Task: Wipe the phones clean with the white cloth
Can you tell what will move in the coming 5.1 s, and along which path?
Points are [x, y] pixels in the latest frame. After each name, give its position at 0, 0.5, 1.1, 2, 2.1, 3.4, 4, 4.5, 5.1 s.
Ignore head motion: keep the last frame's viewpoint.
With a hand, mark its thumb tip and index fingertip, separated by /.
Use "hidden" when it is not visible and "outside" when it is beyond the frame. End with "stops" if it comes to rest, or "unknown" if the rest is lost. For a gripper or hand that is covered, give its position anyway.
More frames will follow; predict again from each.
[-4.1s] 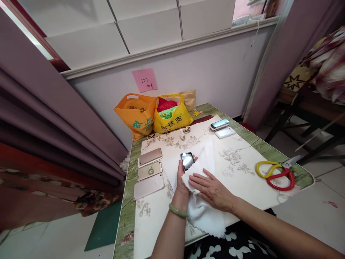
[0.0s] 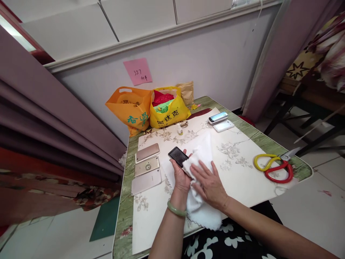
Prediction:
right hand: [193, 186]/[188, 170] [193, 188]/[188, 171] [194, 186]/[190, 169] [196, 166]/[194, 163] [194, 166]/[193, 164] [195, 165]/[194, 167] [195, 164]/[194, 167] [189, 167]/[189, 169] [192, 162]/[192, 165]

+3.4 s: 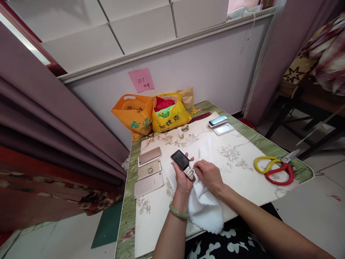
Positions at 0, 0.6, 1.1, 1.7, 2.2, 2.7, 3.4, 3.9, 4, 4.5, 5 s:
right hand: [196, 168]/[195, 169] [195, 167]/[195, 169] [190, 170]/[190, 172] [192, 165]/[193, 168] [196, 164]/[196, 167] [195, 169]/[195, 172] [199, 166]/[199, 168] [201, 164]/[201, 166] [195, 171]/[195, 173] [192, 182]/[186, 175] [193, 184]/[187, 171]

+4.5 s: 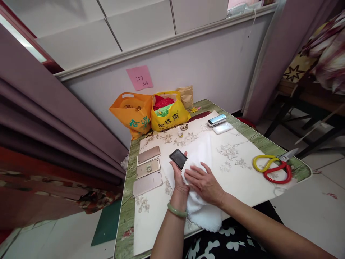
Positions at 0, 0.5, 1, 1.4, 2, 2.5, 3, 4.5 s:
silver keypad phone: [180, 161] [180, 160] [181, 160] [178, 156] [181, 156] [184, 156] [185, 156] [190, 165]
white cloth: [202, 191] [202, 190] [201, 191] [197, 183] [197, 187] [199, 191] [199, 191] [205, 188]
right hand: [191, 181]/[185, 173] [191, 183]/[185, 170] [199, 182]/[191, 174] [187, 168]/[183, 156] [187, 168]/[181, 157] [193, 185]/[185, 174] [192, 188]/[184, 175] [209, 161]/[207, 158]

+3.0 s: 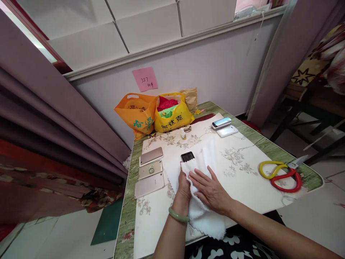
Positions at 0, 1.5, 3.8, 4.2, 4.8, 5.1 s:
silver keypad phone: [188, 158] [194, 168] hidden [196, 167] [196, 156] [199, 162]
white cloth: [202, 196] [209, 193] [202, 190] [205, 186] [205, 188] [204, 185]
left hand: [184, 164]/[193, 162] [188, 162]/[199, 163] [193, 162]/[199, 160] [194, 162]/[199, 163] [196, 164]/[201, 165] [199, 164]/[204, 166]
right hand: [195, 192]/[187, 178] [213, 165]/[211, 161] [195, 162]/[197, 148] [204, 150]/[203, 157] [197, 165]/[200, 150] [203, 155]/[203, 156]

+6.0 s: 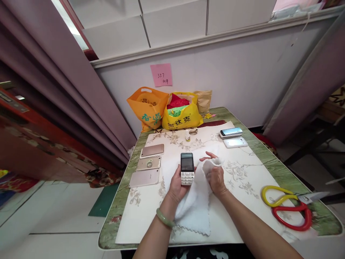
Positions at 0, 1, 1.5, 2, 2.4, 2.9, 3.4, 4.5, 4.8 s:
silver keypad phone: [187, 168] [185, 168] [176, 155] [182, 178] [191, 215] [192, 215] [190, 176] [192, 159] [200, 163]
white cloth: [196, 196] [200, 191] [196, 188] [195, 182] [191, 173] [193, 176] [207, 192] [206, 187] [204, 192]
left hand: [181, 164]/[193, 165] [182, 164]/[188, 163] [178, 157]/[176, 155] unknown
right hand: [215, 164]/[206, 157] [225, 149]/[213, 153] [221, 149]/[214, 154] [223, 148]/[213, 152] [236, 159]/[227, 164] [235, 166]/[237, 161] [260, 179]/[263, 173] [245, 162]/[250, 158] [227, 158]/[229, 152]

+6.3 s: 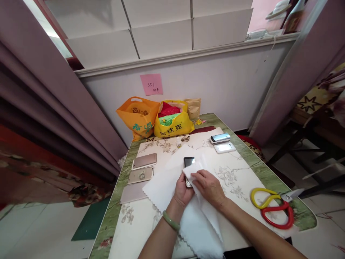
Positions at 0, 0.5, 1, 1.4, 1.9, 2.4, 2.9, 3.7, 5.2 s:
white cloth: [195, 205] [189, 194] [189, 198] [188, 200] [187, 203] [190, 200] [194, 200] [195, 202] [194, 204]
right hand: [195, 181]/[190, 175] [196, 160]/[192, 158] [198, 189]/[193, 189] [189, 166]/[188, 166] [192, 182]/[188, 180] [193, 166]/[191, 166] [194, 160]/[194, 161] [203, 170]/[203, 171] [192, 176]/[194, 179]

